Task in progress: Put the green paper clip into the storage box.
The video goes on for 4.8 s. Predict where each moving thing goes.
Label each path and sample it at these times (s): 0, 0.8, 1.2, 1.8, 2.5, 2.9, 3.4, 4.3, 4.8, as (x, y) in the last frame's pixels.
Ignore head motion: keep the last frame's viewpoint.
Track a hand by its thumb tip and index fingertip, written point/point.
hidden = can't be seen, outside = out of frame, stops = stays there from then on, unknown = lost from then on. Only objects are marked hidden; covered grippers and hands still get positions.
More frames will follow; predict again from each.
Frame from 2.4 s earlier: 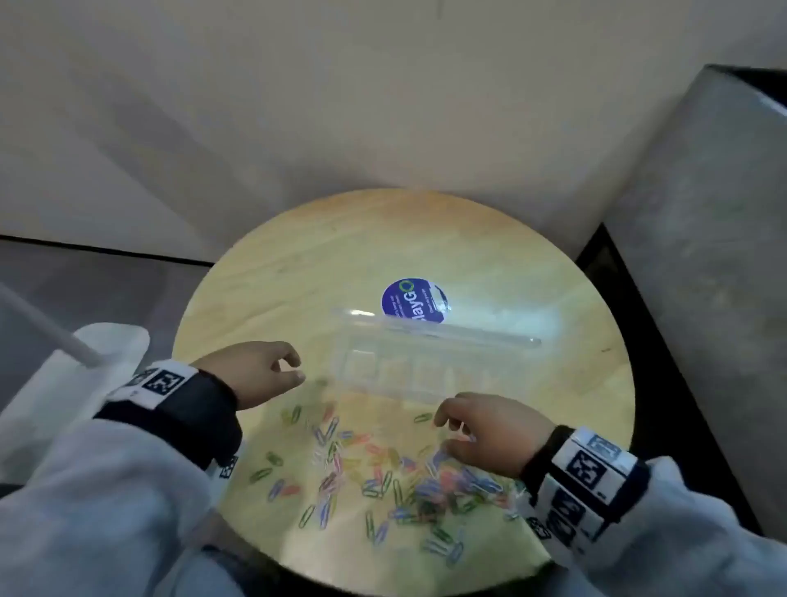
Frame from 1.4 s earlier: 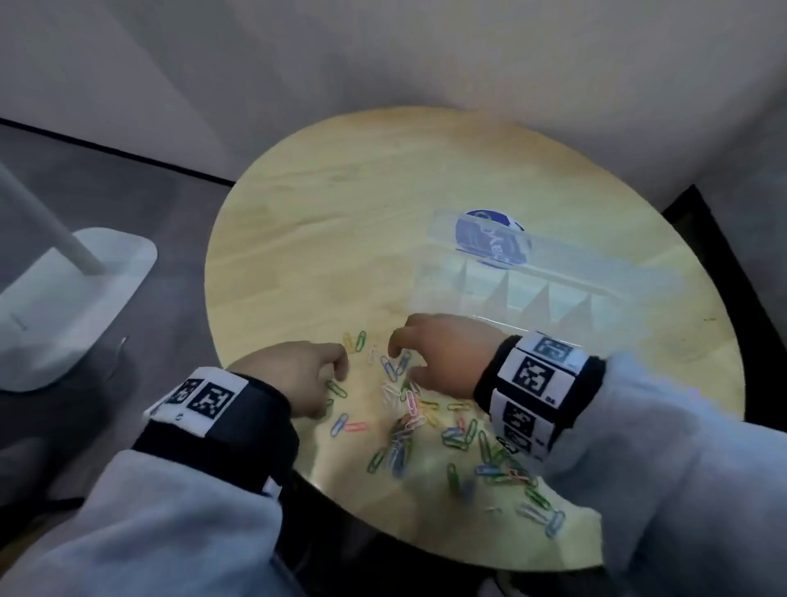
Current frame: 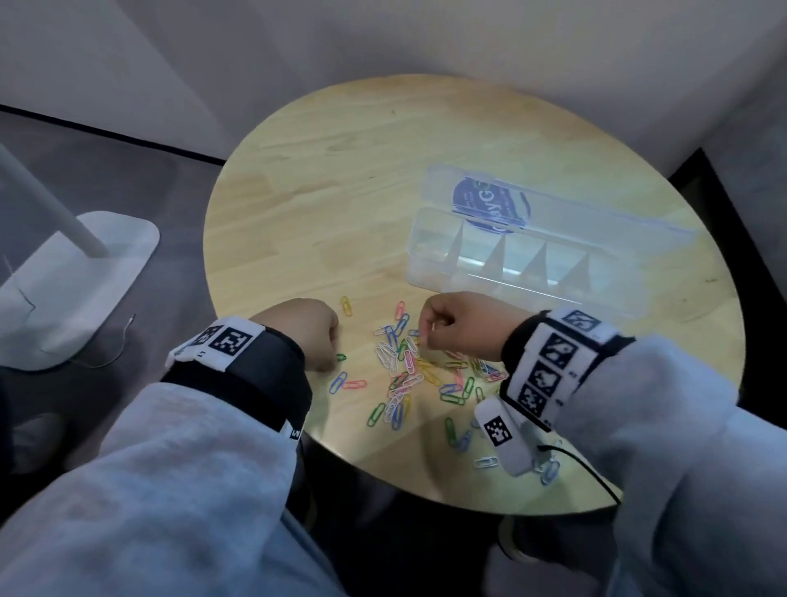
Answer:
bunch of green paper clips: hidden (366, 317) hidden hidden (374, 346) hidden hidden (412, 362) (419, 377)
bunch of green paper clips: hidden hidden (516, 356) hidden hidden hidden (531, 389) hidden hidden
left hand: (328, 356)/(333, 354) (365, 339)/(372, 323) (407, 344)/(402, 341) (375, 410)/(368, 405) (395, 341)/(403, 340) (404, 370)/(406, 371) (407, 379)/(404, 377) (426, 355)/(448, 354) (446, 371)/(454, 371)
right hand: (426, 337)/(425, 340) (442, 345)/(446, 345) (522, 359)/(502, 351) (463, 397)/(483, 386) (472, 392)/(470, 388) (480, 386)/(483, 389) (511, 381)/(523, 373) (496, 402)/(480, 395) (492, 392)/(495, 392)

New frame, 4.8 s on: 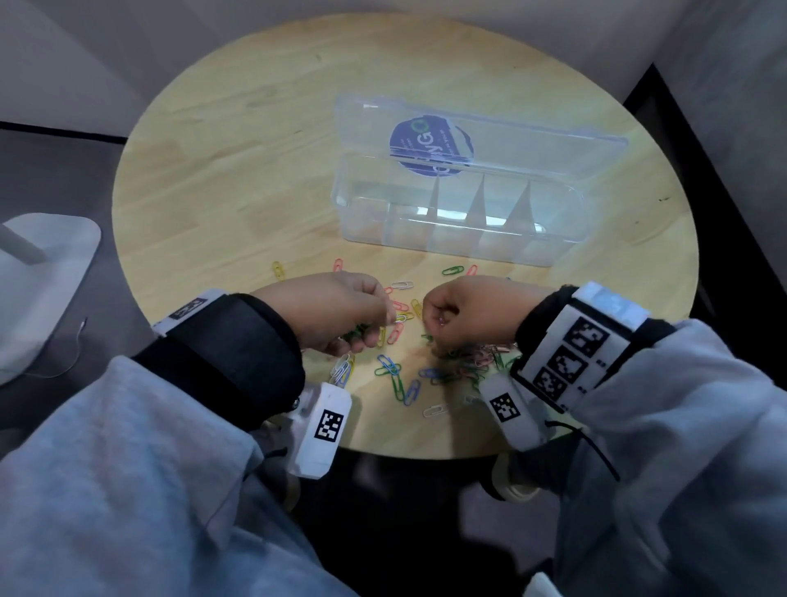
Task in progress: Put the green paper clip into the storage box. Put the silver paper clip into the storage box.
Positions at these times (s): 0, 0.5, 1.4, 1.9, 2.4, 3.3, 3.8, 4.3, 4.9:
bunch of green paper clips: (355, 332) hidden hidden hidden hidden (343, 180) (353, 203) stops
bunch of green paper clips: hidden (481, 312) hidden hidden hidden (394, 165) (371, 202) stops
left hand: (383, 323)/(388, 320) (388, 340)/(388, 341) (379, 361)/(372, 360) (378, 367)/(386, 355) (374, 366)/(374, 367) (339, 145)/(352, 127) (330, 161)/(340, 151) (307, 308)/(321, 298) (313, 292)/(320, 287)
right hand: (436, 339)/(437, 337) (456, 310)/(436, 301) (408, 374)/(420, 364) (403, 378)/(406, 370) (424, 347)/(427, 342) (397, 155)/(376, 139) (422, 206)/(405, 200) (407, 299)/(399, 279) (407, 298)/(407, 299)

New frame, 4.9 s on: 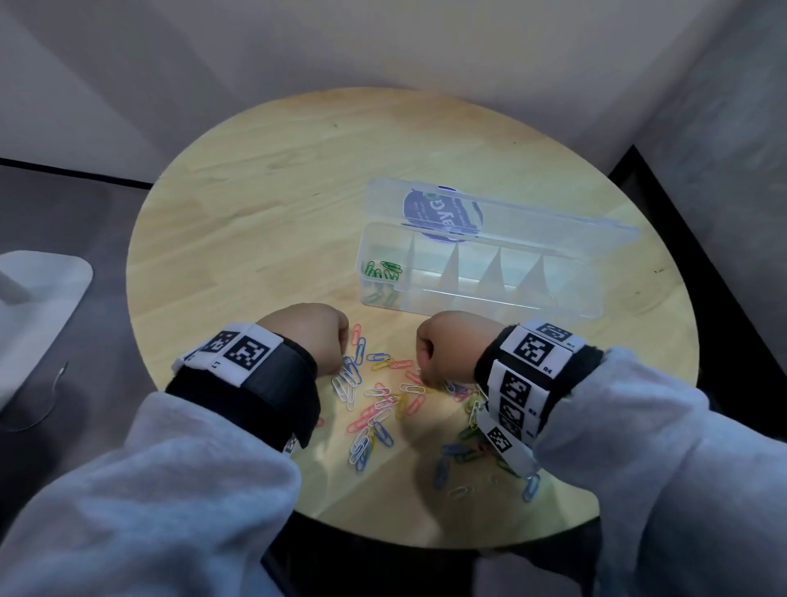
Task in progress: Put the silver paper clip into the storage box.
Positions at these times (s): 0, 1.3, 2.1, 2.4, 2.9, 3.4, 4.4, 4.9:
bunch of silver paper clips: hidden (305, 351) hidden hidden (299, 343) (286, 324) hidden hidden
bunch of silver paper clips: hidden hidden hidden hidden (433, 378) (439, 373) (449, 363) (465, 369)
left hand: (332, 359)/(339, 354) (332, 326)/(324, 354) (329, 384)/(341, 383) (330, 390)/(335, 394) (326, 342)/(302, 330) (303, 312)/(292, 305) (315, 425)/(331, 421) (328, 409)/(334, 408)
right hand: (427, 367)/(425, 367) (456, 387)/(475, 384) (449, 377)/(456, 372) (441, 382)/(454, 381) (428, 367)/(416, 376) (390, 407)/(372, 387) (431, 349)/(436, 352) (445, 347)/(446, 352)

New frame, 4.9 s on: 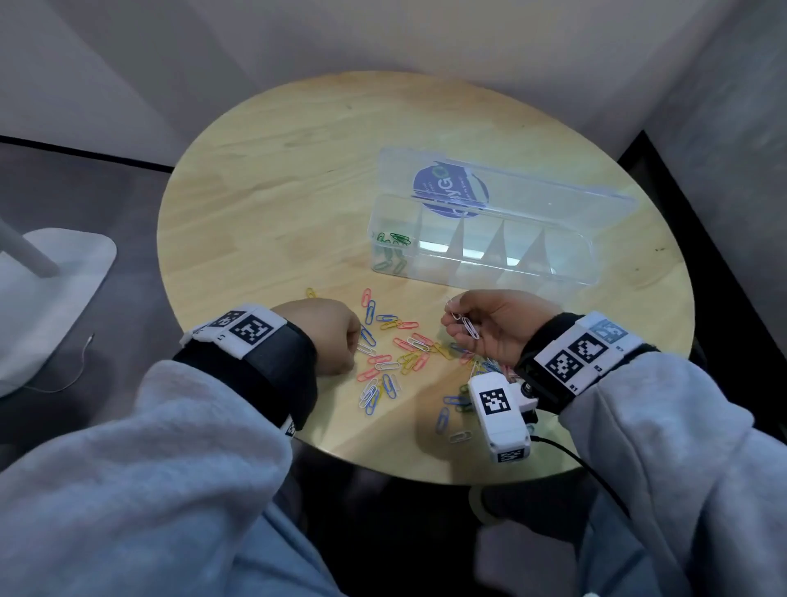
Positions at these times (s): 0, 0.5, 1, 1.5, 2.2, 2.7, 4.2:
bunch of silver paper clips: (467, 326) (453, 339) (451, 349) (448, 359) hidden hidden hidden
left hand: (341, 360)/(346, 359) (347, 360)/(343, 357) (336, 285)/(351, 272) (352, 283)/(367, 282) (364, 346)/(371, 340) (357, 348)/(371, 347) (383, 387)/(367, 372)
right hand: (449, 307)/(450, 310) (431, 337)/(426, 329) (387, 388)/(407, 378) (415, 358)/(424, 353) (416, 339)/(436, 333) (416, 350)/(420, 345) (391, 372)/(391, 361)

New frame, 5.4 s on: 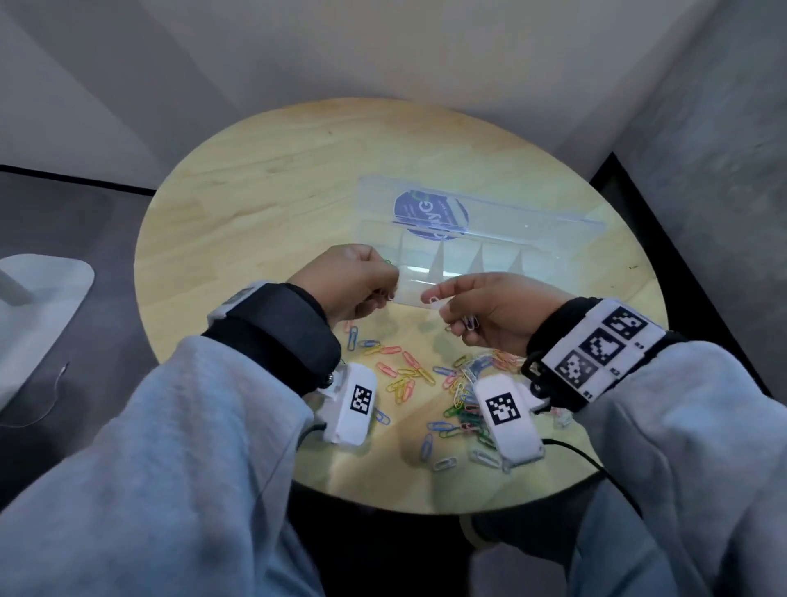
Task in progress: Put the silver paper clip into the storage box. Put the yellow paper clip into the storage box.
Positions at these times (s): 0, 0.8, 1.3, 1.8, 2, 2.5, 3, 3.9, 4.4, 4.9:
bunch of silver paper clips: (385, 294) (408, 270) stops
bunch of silver paper clips: (470, 322) (419, 272) stops
bunch of yellow paper clips: hidden hidden hidden hidden hidden hidden (342, 304) hidden hidden (361, 329)
bunch of yellow paper clips: hidden hidden hidden hidden hidden hidden (448, 344) hidden hidden (473, 348)
left hand: (389, 290)/(384, 280) (420, 215)/(435, 209) (322, 318)/(324, 315) (292, 329)/(267, 332) (292, 331)/(280, 330) (283, 337)/(278, 342) (323, 311)/(346, 311) (383, 416)/(356, 409) (389, 408)/(374, 406) (378, 320)/(374, 316)
right hand: (442, 316)/(427, 303) (452, 260)/(441, 246) (430, 325)/(432, 325) (392, 347)/(377, 337) (384, 354)/(366, 346) (400, 369)/(400, 367) (448, 335)/(433, 339) (421, 373)/(419, 376) (448, 359)/(455, 355) (467, 339)/(457, 338)

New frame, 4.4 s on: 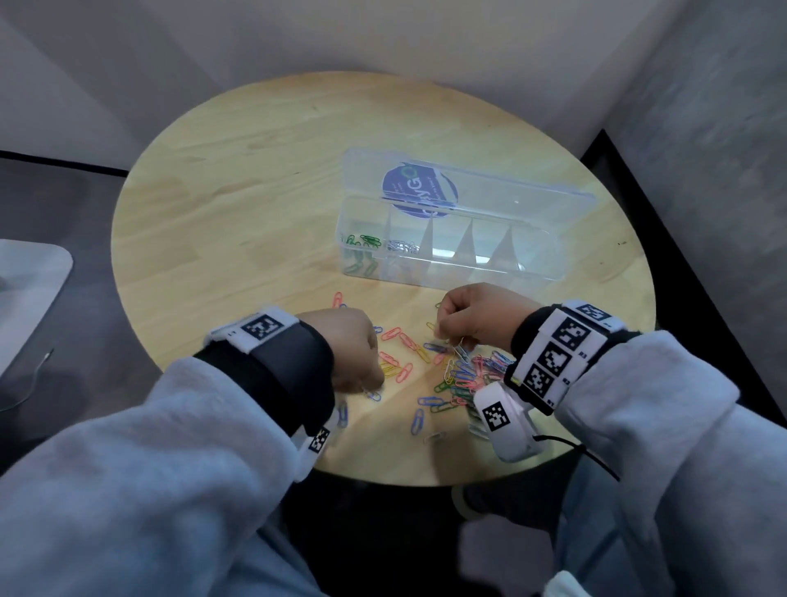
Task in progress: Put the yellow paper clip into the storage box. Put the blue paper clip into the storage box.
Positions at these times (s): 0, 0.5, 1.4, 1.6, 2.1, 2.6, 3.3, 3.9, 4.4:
bunch of yellow paper clips: hidden (350, 307) hidden hidden hidden (424, 238) (439, 254) stops
bunch of yellow paper clips: hidden (463, 325) hidden hidden hidden (479, 239) (450, 255) stops
left hand: (380, 384)/(364, 382) (367, 296)/(363, 291) (379, 363)/(377, 360) (377, 367)/(375, 364) (416, 324)/(403, 305) (448, 233)/(454, 219) (463, 210)/(484, 199) (314, 327)/(312, 318) (323, 353)/(328, 347)
right hand: (438, 335)/(445, 331) (457, 315)/(448, 313) (429, 360)/(431, 357) (439, 347)/(447, 344) (488, 310)/(490, 298) (498, 221)/(496, 213) (498, 258)/(498, 263) (427, 322)/(408, 317) (372, 332)/(338, 318)

